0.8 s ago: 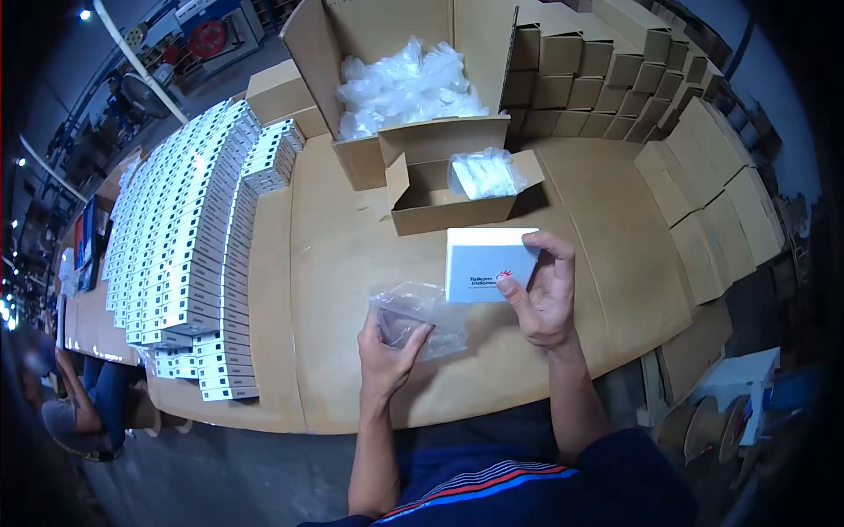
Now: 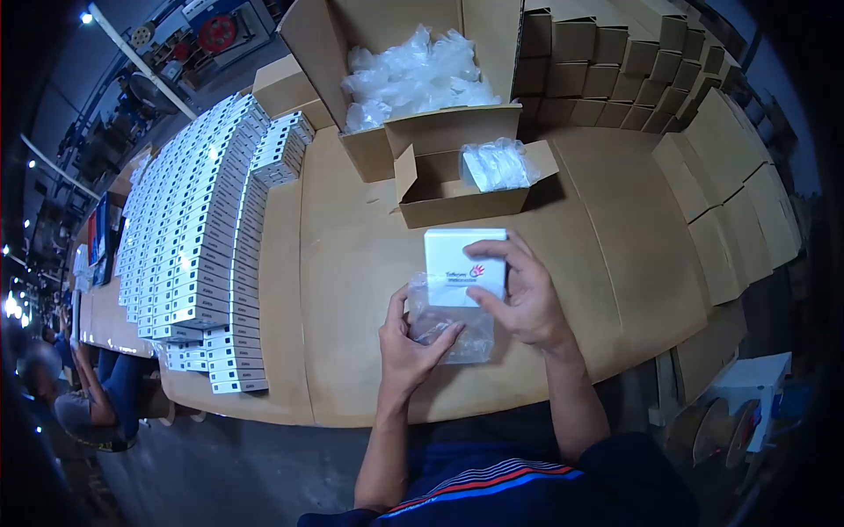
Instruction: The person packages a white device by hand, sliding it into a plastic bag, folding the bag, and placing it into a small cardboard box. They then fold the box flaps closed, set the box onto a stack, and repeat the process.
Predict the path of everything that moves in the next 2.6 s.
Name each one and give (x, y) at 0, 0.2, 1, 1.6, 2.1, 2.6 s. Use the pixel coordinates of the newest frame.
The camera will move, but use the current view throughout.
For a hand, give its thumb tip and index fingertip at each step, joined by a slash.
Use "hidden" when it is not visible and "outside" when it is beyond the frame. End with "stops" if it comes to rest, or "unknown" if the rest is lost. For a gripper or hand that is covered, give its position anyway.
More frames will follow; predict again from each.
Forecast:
white device with red logo: (466, 267) (472, 261) (421, 274) (428, 301) (451, 309) (452, 311)
clear plastic bag: (451, 324) (462, 318) (431, 309) (436, 321) (445, 303) (447, 307)
left hand: (461, 325)/(427, 286) (463, 329)/(447, 303) (390, 299)/(410, 282) (388, 308)/(408, 290) (394, 304)/(409, 278) (431, 309)/(434, 290)
right hand: (469, 294)/(467, 253) (482, 272)/(475, 242) (471, 306)/(475, 292) (480, 297)/(474, 296) (486, 284)/(479, 258) (462, 317)/(458, 294)

